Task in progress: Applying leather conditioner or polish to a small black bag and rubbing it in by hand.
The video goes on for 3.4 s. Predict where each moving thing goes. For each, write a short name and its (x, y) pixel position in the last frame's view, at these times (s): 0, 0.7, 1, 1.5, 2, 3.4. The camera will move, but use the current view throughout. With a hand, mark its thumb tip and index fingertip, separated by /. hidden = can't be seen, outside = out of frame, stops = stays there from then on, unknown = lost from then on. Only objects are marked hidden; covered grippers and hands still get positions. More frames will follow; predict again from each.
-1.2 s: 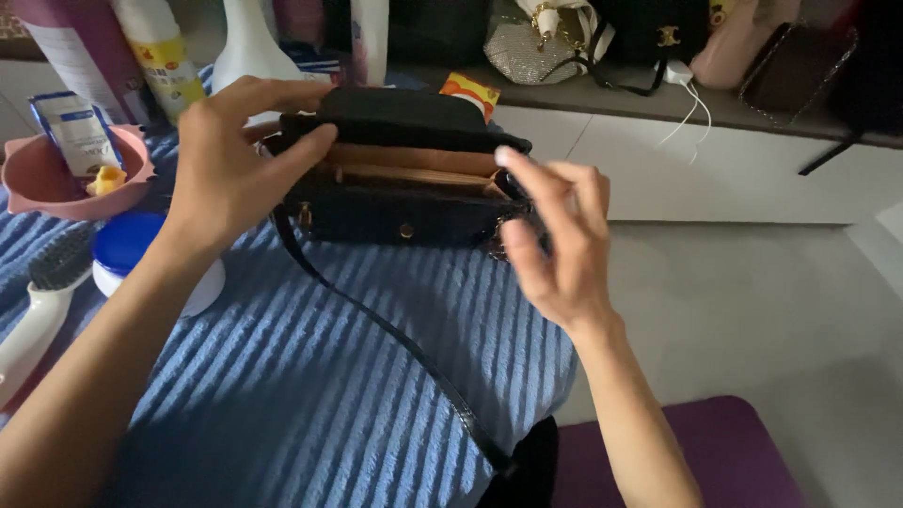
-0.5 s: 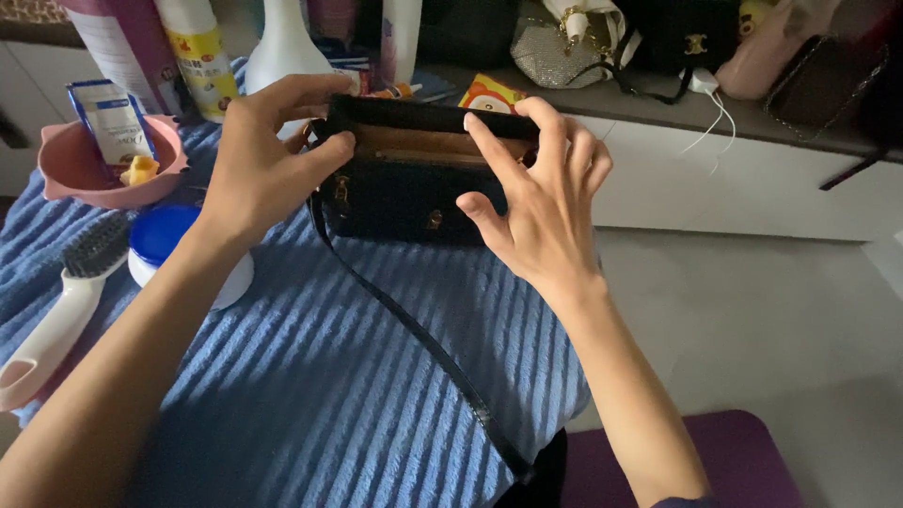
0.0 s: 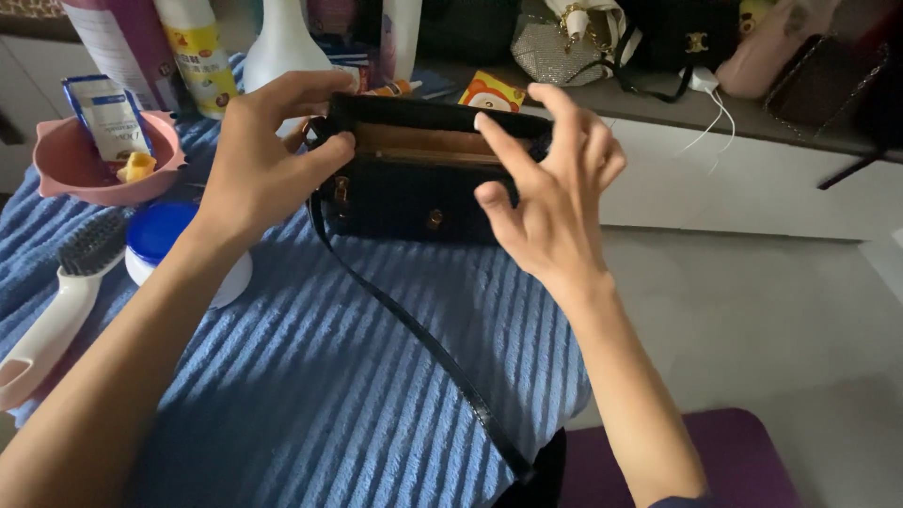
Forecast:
left hand: (348, 137)/(346, 83) (350, 140)/(347, 82) (346, 141)/(347, 84) (349, 142)/(348, 86) (346, 142)/(348, 85) (587, 194)/(506, 155)
right hand: (483, 191)/(477, 120) (477, 185)/(451, 104) (457, 183)/(431, 83) (444, 190)/(420, 102) (537, 166)/(491, 93) (605, 179)/(613, 88)

